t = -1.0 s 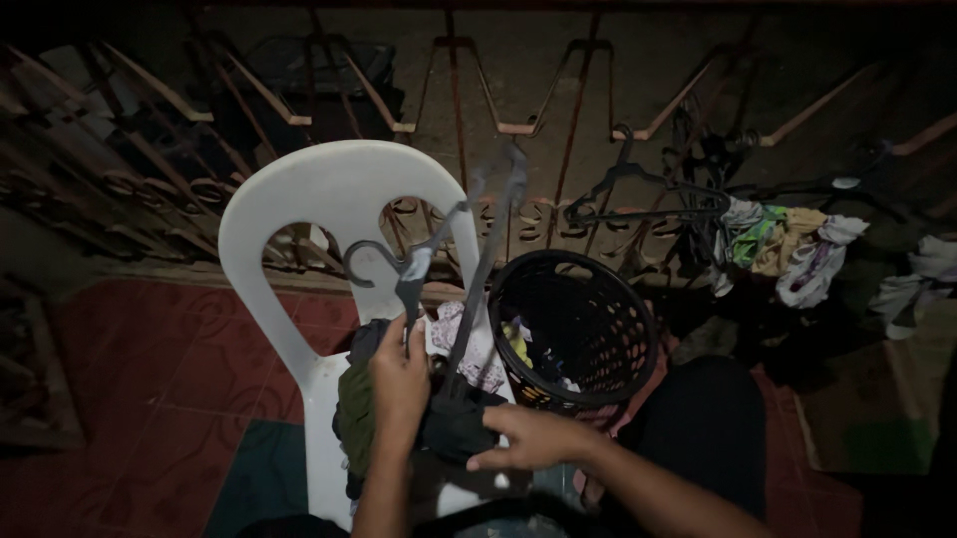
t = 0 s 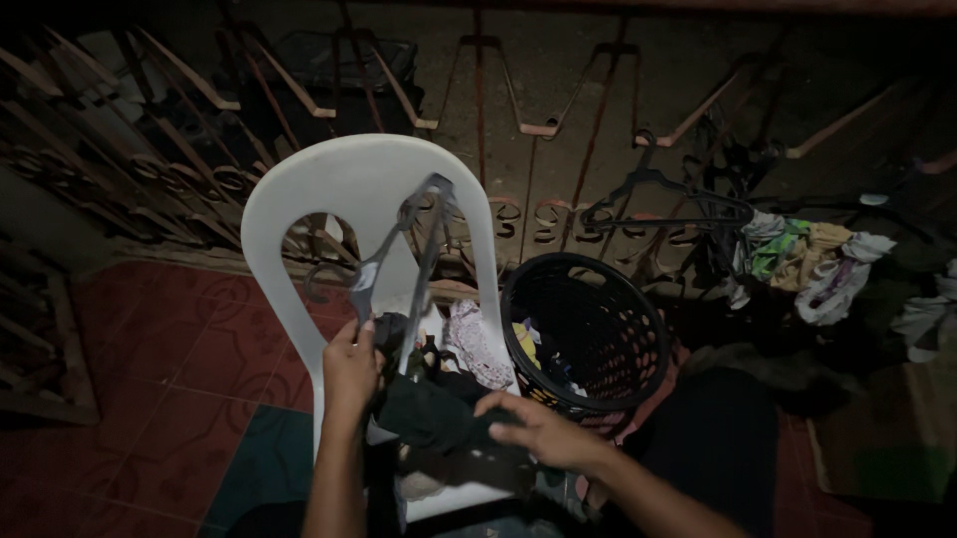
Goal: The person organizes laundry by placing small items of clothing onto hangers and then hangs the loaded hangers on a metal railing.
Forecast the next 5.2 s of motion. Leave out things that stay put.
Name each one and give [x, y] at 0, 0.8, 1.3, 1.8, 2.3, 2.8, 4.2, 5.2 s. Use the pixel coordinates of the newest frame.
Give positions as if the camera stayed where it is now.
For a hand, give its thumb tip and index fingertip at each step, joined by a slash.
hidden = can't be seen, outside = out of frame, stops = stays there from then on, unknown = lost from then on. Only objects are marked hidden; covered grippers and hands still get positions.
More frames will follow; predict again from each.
dark plastic hanger with label: [398, 284] [402, 247] [280, 157] [382, 227] [399, 225] [351, 294] [327, 311] [454, 366]
black garment: [434, 414] [422, 397] [297, 354] [390, 389] [399, 381] [292, 443] [336, 488] [436, 494]
olive green garment: [372, 397] [372, 397] [372, 397] [372, 397] [372, 397] [372, 397] [449, 405] [466, 393]
left hand: [373, 321]/[383, 317] [375, 309]/[378, 293] [235, 246]/[223, 222] [335, 276]/[324, 257] [362, 273]/[356, 253] [305, 339]/[296, 317] [292, 361]/[304, 350] [430, 404]/[436, 402]
right hand: [493, 429]/[485, 420] [457, 387]/[460, 391] [473, 392]/[476, 367] [440, 394]/[426, 396] [420, 409]/[406, 357] [438, 450]/[417, 414] [449, 334]/[442, 303] [500, 381]/[501, 385]

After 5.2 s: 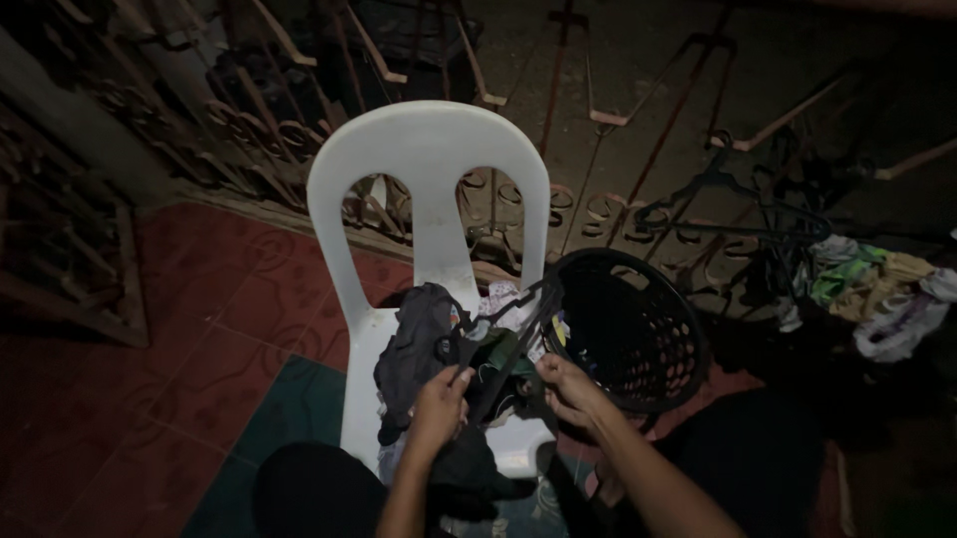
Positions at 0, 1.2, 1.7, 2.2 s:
dark plastic hanger with label: [496, 341] [505, 336] [510, 338] [504, 307]
black garment: [464, 460] [494, 449] [496, 451] [490, 437]
olive green garment: [508, 368] [515, 367] [521, 357] [529, 335]
left hand: [468, 373]/[473, 372] [492, 361]/[490, 361] [490, 368]/[496, 371] [473, 341]/[479, 348]
right hand: [538, 363]/[538, 367] [517, 345]/[518, 340] [528, 336]/[527, 330] [555, 365]/[547, 341]

